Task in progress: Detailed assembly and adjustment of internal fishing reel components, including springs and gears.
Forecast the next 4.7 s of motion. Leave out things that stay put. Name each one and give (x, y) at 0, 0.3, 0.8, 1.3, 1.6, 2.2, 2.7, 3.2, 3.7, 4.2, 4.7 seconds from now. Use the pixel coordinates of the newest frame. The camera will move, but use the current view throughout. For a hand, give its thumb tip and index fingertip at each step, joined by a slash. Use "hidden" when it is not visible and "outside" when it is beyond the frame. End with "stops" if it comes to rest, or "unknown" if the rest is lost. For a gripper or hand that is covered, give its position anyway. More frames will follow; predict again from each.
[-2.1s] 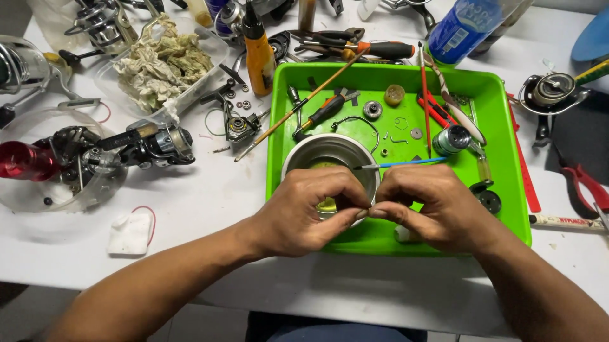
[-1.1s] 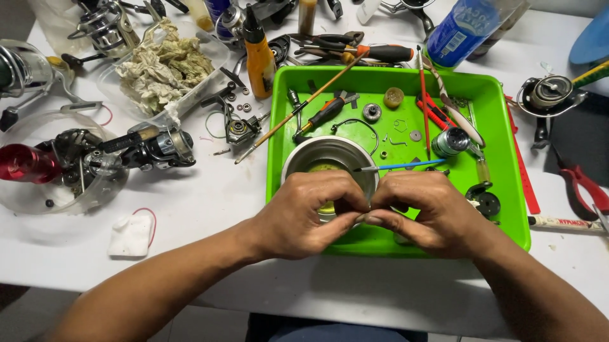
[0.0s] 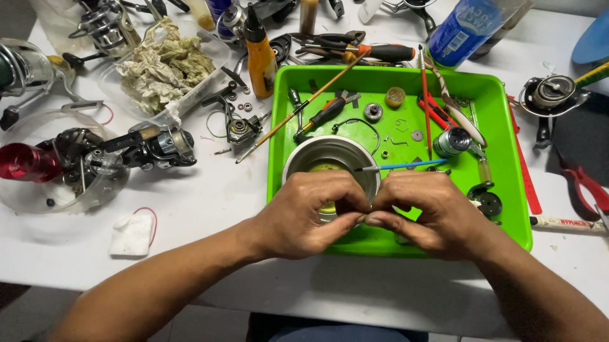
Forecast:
right hand: (367, 214)/(368, 220) (371, 208)/(370, 214) (385, 191)/(385, 200) (370, 208)/(370, 214) (369, 209)/(371, 213) (372, 207)/(371, 213) (368, 213)/(370, 219) (383, 198)/(383, 206) (370, 212)/(372, 218) (365, 214)/(368, 221) (371, 209)/(373, 215)

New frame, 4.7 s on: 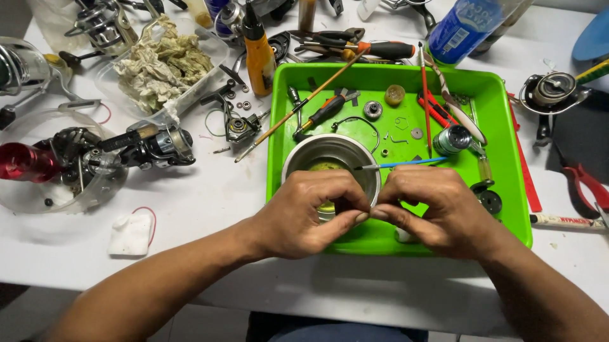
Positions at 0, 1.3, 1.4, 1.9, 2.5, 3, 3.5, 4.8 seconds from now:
tiny metal reel part: (370, 213) (372, 201) (370, 199) (366, 206) (368, 214) stops
left hand: (364, 211)/(367, 212) (361, 207)/(363, 204) (358, 203)/(363, 199) (364, 202)/(361, 202) (366, 213)/(364, 212) stops
right hand: (372, 207)/(374, 214) (380, 200)/(387, 203) (378, 198)/(385, 198) (368, 212)/(380, 213) (373, 216)/(383, 215) (371, 210)/(377, 219) (380, 204)/(377, 213) (379, 206)/(378, 219)

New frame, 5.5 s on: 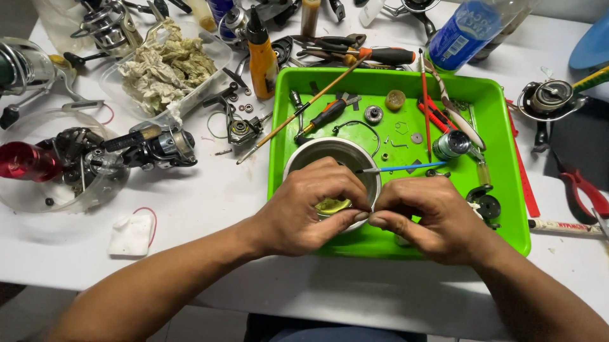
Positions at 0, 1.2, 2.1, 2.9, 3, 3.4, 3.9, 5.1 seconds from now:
left hand: (367, 212)/(368, 214) (359, 210)/(364, 213) (367, 208)/(365, 207) (363, 207)/(364, 204) (361, 202)/(360, 202) (365, 208)/(365, 206) (368, 217)/(369, 214) (370, 215)/(370, 211)
right hand: (371, 212)/(371, 221) (396, 192)/(388, 195) (373, 212)/(381, 217) (370, 214)/(380, 218) (375, 216)/(381, 219) (377, 217)/(393, 224) (382, 211)/(394, 216) (371, 221)/(386, 220)

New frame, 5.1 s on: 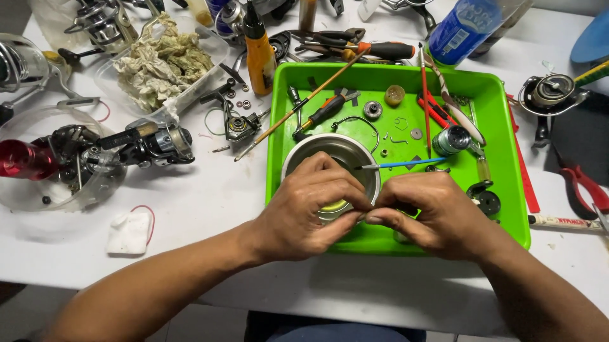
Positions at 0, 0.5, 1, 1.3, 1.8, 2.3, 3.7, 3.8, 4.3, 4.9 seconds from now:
right hand: (369, 218)/(384, 217) (369, 210)/(381, 214) (373, 212)/(379, 214) (387, 213)/(394, 218) (379, 219)/(388, 223) (368, 219)/(378, 214) (376, 210)/(383, 211) (368, 219)/(370, 217) (376, 208)/(383, 208) (368, 219)/(378, 216)

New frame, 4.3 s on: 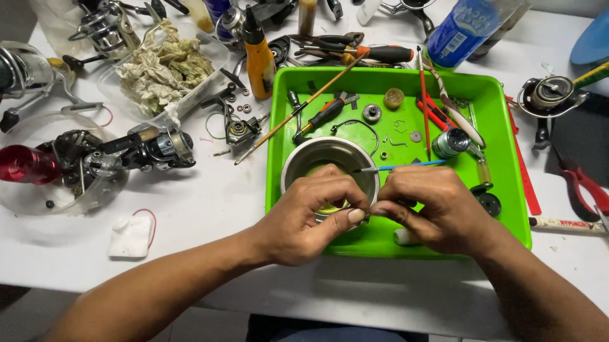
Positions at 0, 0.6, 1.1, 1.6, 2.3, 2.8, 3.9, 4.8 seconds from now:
tiny metal reel part: (368, 214) (367, 215) (370, 210) (368, 218) (367, 216) (368, 214) (362, 209) (371, 202)
right hand: (375, 211)/(383, 210) (367, 222)/(377, 218) (375, 205)/(385, 207) (369, 224)/(381, 224) (366, 225)/(378, 222) (372, 214)/(381, 216) (381, 207)/(385, 213) (380, 198)/(378, 204)

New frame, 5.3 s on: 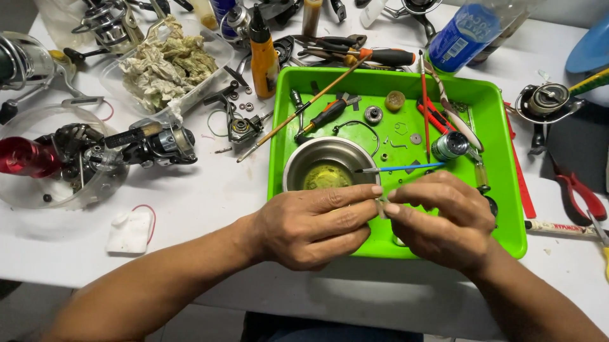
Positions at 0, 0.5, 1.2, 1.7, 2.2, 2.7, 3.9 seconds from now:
tiny metal reel part: (382, 203) (380, 212) (370, 222) (370, 212) stops
left hand: (361, 233)/(360, 228) (359, 237)/(365, 229) (366, 221)/(366, 218) (362, 209)/(360, 211) (364, 213)/(364, 216) stops
right hand: (393, 207)/(388, 207) (393, 224)/(387, 220) (401, 201)/(398, 197) (385, 214)/(379, 208) (372, 220)/(381, 214) (371, 229)/(381, 222) (377, 212)/(388, 207)

